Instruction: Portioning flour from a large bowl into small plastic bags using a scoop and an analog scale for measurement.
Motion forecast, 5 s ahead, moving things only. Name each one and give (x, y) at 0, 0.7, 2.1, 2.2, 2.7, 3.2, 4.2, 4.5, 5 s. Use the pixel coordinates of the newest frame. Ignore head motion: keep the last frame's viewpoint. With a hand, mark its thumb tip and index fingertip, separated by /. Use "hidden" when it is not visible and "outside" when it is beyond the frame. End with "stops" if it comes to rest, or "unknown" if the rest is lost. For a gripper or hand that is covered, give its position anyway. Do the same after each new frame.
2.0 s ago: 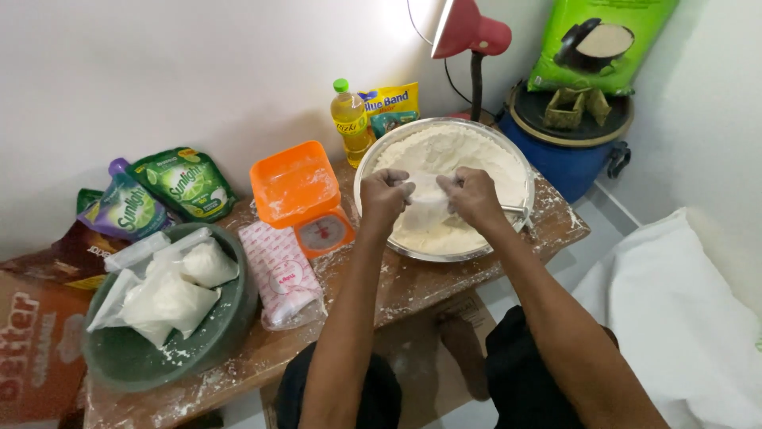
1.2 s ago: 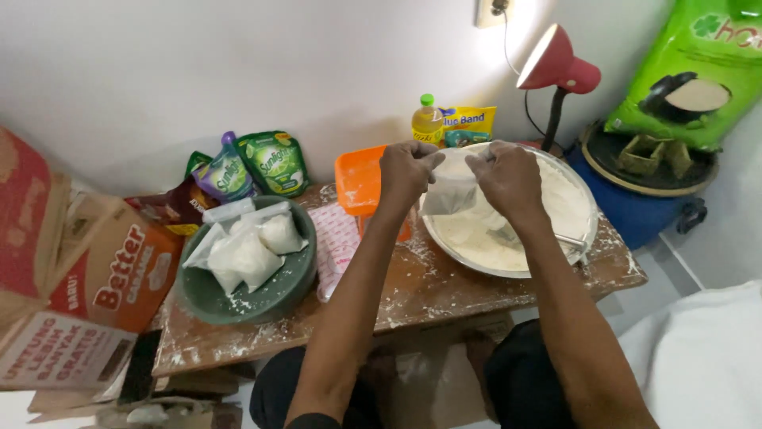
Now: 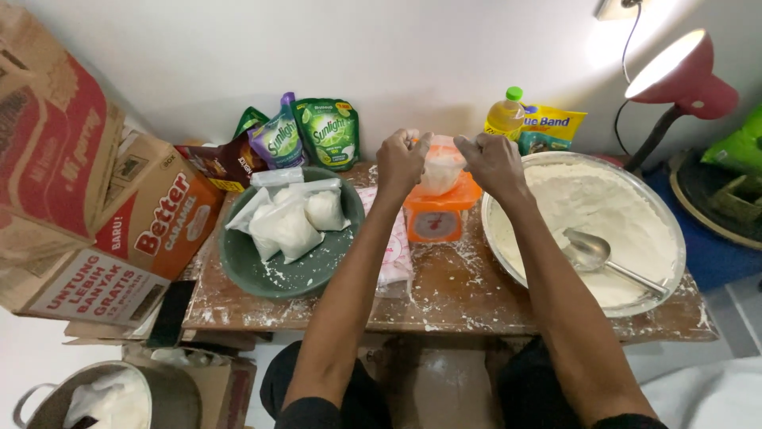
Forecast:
small clear plastic bag of flour: (439, 167) (440, 176) (440, 176) (440, 176) (437, 166) (440, 161) (548, 192) (568, 239) (573, 244)
left hand: (431, 135)/(421, 139) (407, 201)/(405, 197) (412, 214)/(411, 204) (415, 206)/(412, 197) (419, 148)/(410, 148) (429, 142)/(430, 149) (540, 164)/(528, 171) (563, 204)/(556, 195) (577, 212)/(572, 217)
right hand: (456, 142)/(469, 164) (480, 203)/(487, 206) (488, 223)/(489, 219) (486, 212)/(489, 207) (462, 149)/(470, 154) (457, 151)/(455, 166) (575, 169)/(566, 185) (590, 209)/(582, 223) (604, 248)/(612, 253)

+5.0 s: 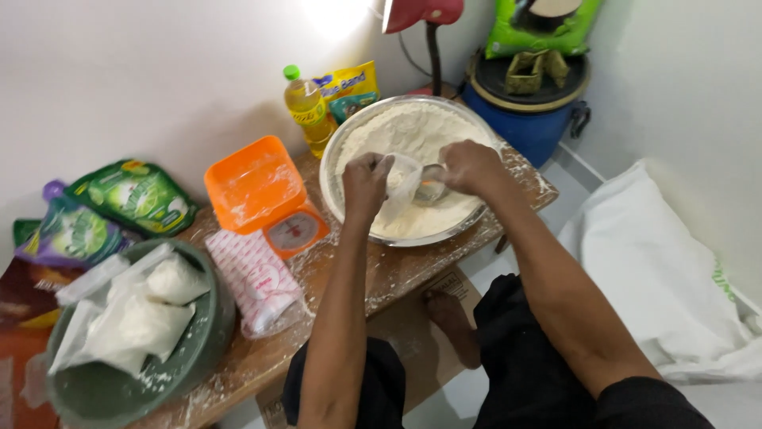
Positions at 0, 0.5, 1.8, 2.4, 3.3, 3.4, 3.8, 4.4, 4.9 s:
metal flour scoop: (437, 185) (447, 180) (473, 154) (473, 169) (445, 161) (458, 152) (465, 166) (450, 175) (464, 168)
left hand: (390, 157)/(391, 163) (389, 153)/(391, 160) (390, 156)/(393, 163) (405, 155)/(405, 170) (406, 156)/(408, 158) stops
right hand: (428, 177)/(441, 175) (465, 187)/(454, 187) (480, 167)/(489, 167) (478, 179)/(504, 195) (453, 145)/(456, 163) (462, 154)/(479, 169) (471, 171)/(482, 168) (466, 168)/(471, 172) (419, 169)/(426, 185)

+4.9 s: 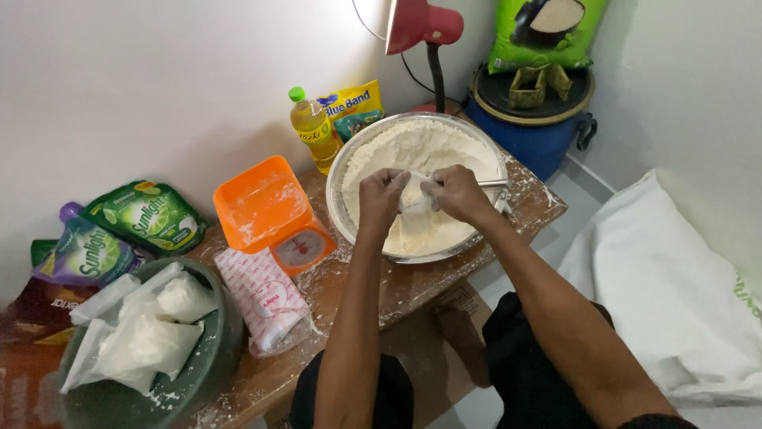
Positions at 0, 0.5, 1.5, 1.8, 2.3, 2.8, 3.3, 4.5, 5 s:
small clear plastic bag of flour: (414, 205) (402, 198) (327, 177) (247, 183) (248, 198) stops
left hand: (408, 174)/(407, 175) (388, 187)/(382, 191) (295, 162)/(300, 166) (202, 167)/(211, 169) (219, 188)/(226, 191) (192, 195)/(189, 199) (221, 290)/(225, 286) (237, 284)/(247, 286) (190, 202)/(200, 210)
right hand: (422, 185)/(430, 201) (409, 174)/(413, 188) (336, 147)/(344, 162) (249, 146)/(266, 158) (260, 177)/(267, 189) (257, 174)/(277, 189) (320, 233)/(328, 235) (324, 254)/(326, 259) (269, 181)/(272, 193)

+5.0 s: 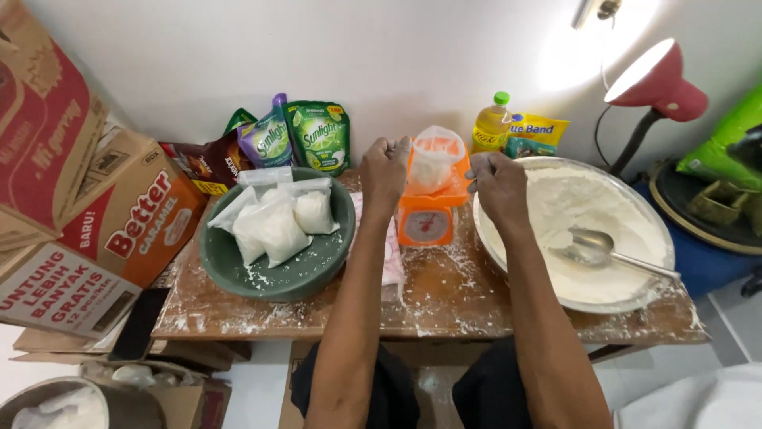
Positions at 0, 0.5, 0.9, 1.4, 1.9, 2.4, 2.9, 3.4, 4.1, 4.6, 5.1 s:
small clear plastic bag of flour: (432, 160) (434, 161) (433, 152) (473, 147) (539, 212) (561, 237) (548, 229) (551, 232) (556, 237) (562, 240) (560, 247)
metal flour scoop: (607, 251) (607, 251) (607, 251) (607, 251) (607, 251) (607, 251) (598, 253) (660, 238) (658, 241) (637, 249) (615, 241)
left hand: (405, 140)/(401, 152) (425, 138)/(418, 146) (420, 133)/(422, 141) (458, 124)/(461, 129) (530, 192)/(524, 170) (567, 209)/(565, 216) (554, 200)/(550, 209) (556, 204)/(552, 214) (562, 210)/(558, 216) (566, 215)/(564, 220) (570, 222)/(569, 225)
right hand: (475, 158)/(467, 169) (448, 145)/(453, 168) (453, 139)/(447, 159) (503, 132)/(490, 144) (564, 179)/(558, 202) (596, 222)/(591, 229) (613, 258)/(615, 260) (684, 261)/(676, 270) (665, 258)/(673, 260) (657, 262)/(650, 262) (650, 243)/(646, 258)

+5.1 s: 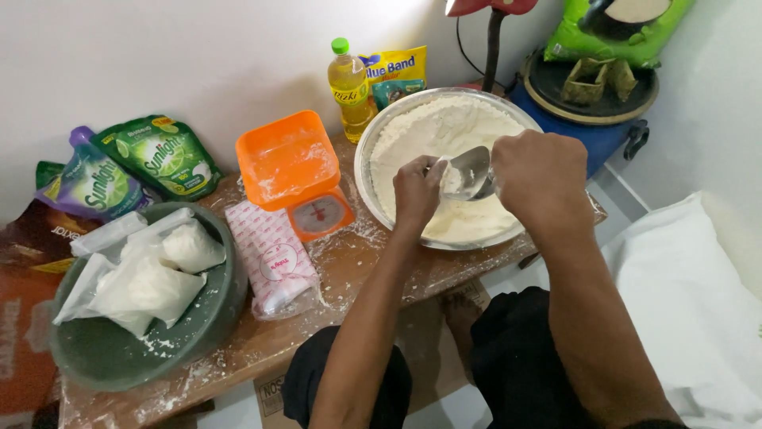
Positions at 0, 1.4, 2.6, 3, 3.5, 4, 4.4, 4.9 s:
small clear plastic bag of flour: (445, 188) (448, 186) (419, 155) (351, 132) (277, 142) stops
left hand: (444, 161)/(445, 163) (443, 162)/(444, 164) (394, 131)/(398, 138) (319, 112)/(322, 110) (238, 129)/(246, 133) (237, 128)/(248, 153) (196, 151)/(222, 175) (225, 240)/(245, 240)
right hand: (512, 164)/(513, 181) (458, 179)/(462, 160) (437, 119)/(442, 129) (371, 100)/(378, 109) (287, 113)/(298, 118) (286, 122)/(306, 134) (305, 107)/(323, 122) (357, 192)/(364, 199)

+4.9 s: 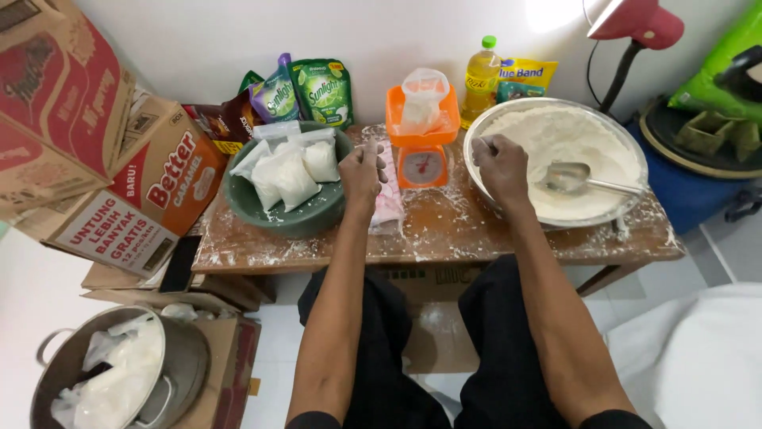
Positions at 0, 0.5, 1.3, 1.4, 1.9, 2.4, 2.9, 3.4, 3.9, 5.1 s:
small clear plastic bag of flour: (421, 101) (421, 101) (421, 101) (421, 101) (421, 101) (425, 96) (425, 87) (461, 77) (526, 138) (547, 162)
left hand: (374, 142)/(383, 150) (379, 183)/(387, 194) (393, 174)/(398, 180) (397, 167)/(402, 173) (398, 93)/(399, 94) (415, 79)/(409, 87) (409, 74)/(414, 78) (441, 60)/(444, 62) (521, 109)/(503, 119) (546, 133)/(543, 139)
right hand: (476, 140)/(477, 149) (482, 171)/(482, 172) (470, 170)/(468, 174) (465, 168)/(465, 170) (453, 100)/(453, 109) (435, 84)/(441, 103) (439, 78)/(435, 92) (481, 62)/(474, 76) (553, 105)/(545, 120) (603, 182)/(599, 184)

